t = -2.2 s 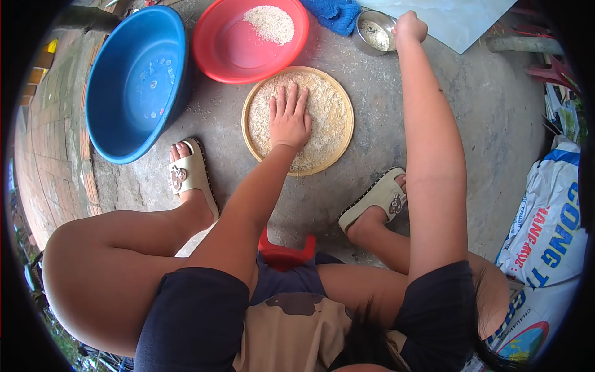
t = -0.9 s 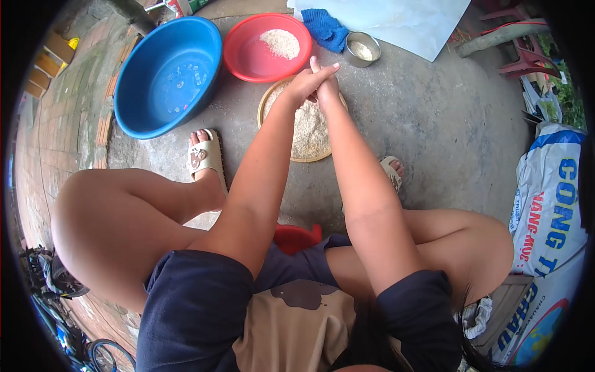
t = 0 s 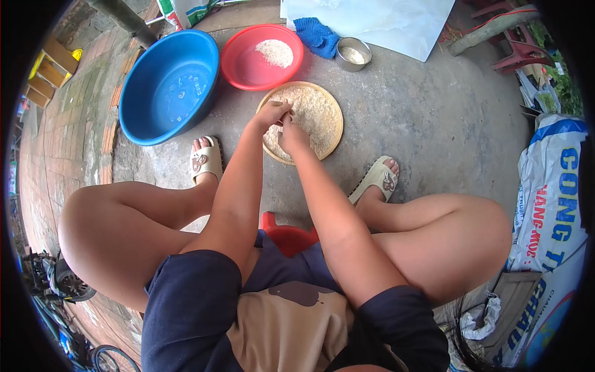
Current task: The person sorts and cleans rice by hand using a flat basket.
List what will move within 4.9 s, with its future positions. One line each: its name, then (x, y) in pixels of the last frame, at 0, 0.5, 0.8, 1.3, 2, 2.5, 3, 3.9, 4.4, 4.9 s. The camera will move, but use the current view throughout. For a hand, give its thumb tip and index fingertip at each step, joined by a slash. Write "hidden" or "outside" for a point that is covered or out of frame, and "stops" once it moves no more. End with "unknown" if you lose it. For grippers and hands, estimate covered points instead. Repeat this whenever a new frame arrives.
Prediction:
round flat woven basket of rice: (299, 123) (299, 123) (299, 123) (299, 123) (300, 124) (284, 128) (282, 128) (305, 126) (295, 127) (295, 126)
left hand: (292, 102)/(293, 113) (278, 102)/(278, 106) (278, 96)/(285, 104) (262, 113)/(268, 113) (262, 121)/(255, 126) (248, 122)/(242, 130) (247, 122)/(242, 130) (267, 119)/(262, 125) (275, 113)/(269, 100) (314, 105)/(313, 92)
right hand: (279, 133)/(288, 108) (279, 131)/(279, 124) (278, 132)/(280, 115) (282, 142)/(283, 136) (342, 129)/(349, 131) (330, 125)/(335, 130) (329, 124)/(331, 130) (347, 127)/(349, 131) (333, 127)/(339, 128) (341, 130)/(342, 128)

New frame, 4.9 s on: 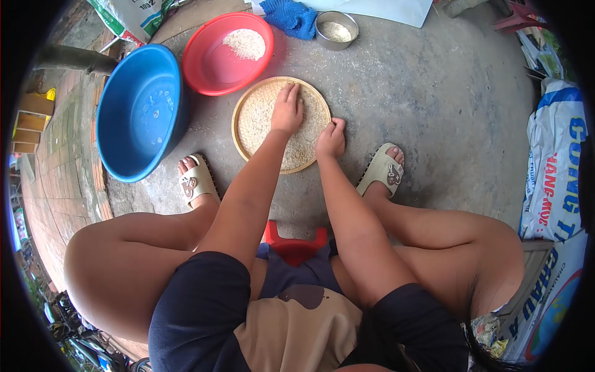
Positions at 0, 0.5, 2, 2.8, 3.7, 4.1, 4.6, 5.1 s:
left hand: (299, 100)/(295, 85) (319, 150)/(320, 142) (262, 68)/(265, 87) (265, 94)/(273, 99) (292, 105)/(288, 88) (291, 105)/(287, 89) (288, 108)/(285, 93) (253, 105)/(262, 100)
right hand: (334, 123)/(335, 120) (338, 122)/(334, 119) (290, 107)/(271, 108) (302, 105)/(288, 103) (342, 70)/(332, 58) (360, 40)/(340, 42) (314, 92)/(316, 89) (283, 126)/(283, 121)

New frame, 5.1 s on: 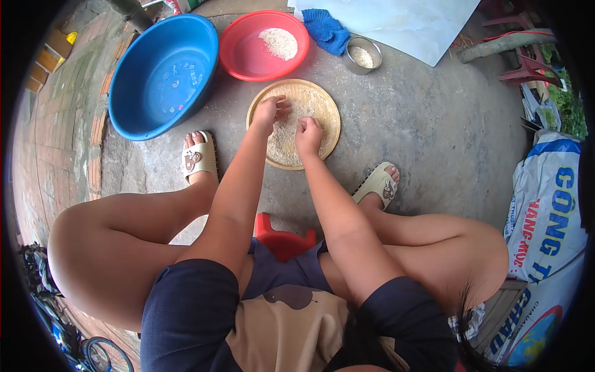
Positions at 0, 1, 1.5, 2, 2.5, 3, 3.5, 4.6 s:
left hand: (277, 98)/(285, 96) (269, 104)/(277, 106) (260, 104)/(270, 107) (250, 102)/(260, 100) (261, 104)/(269, 103) (264, 105)/(273, 105) (306, 104)/(306, 109) (320, 106)/(311, 88)
right hand: (299, 125)/(299, 120) (285, 112)/(287, 104) (281, 121)/(280, 116) (274, 126)/(272, 117) (274, 111)/(275, 105) (282, 115)/(281, 111) (310, 104)/(299, 101) (353, 115)/(348, 110)

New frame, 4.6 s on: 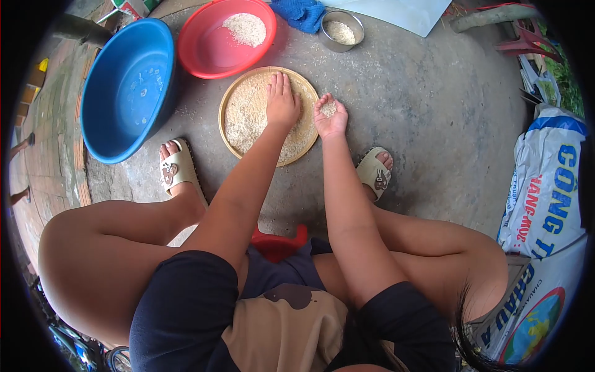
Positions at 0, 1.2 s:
left hand: (297, 94)/(284, 75) (284, 114)/(285, 110)

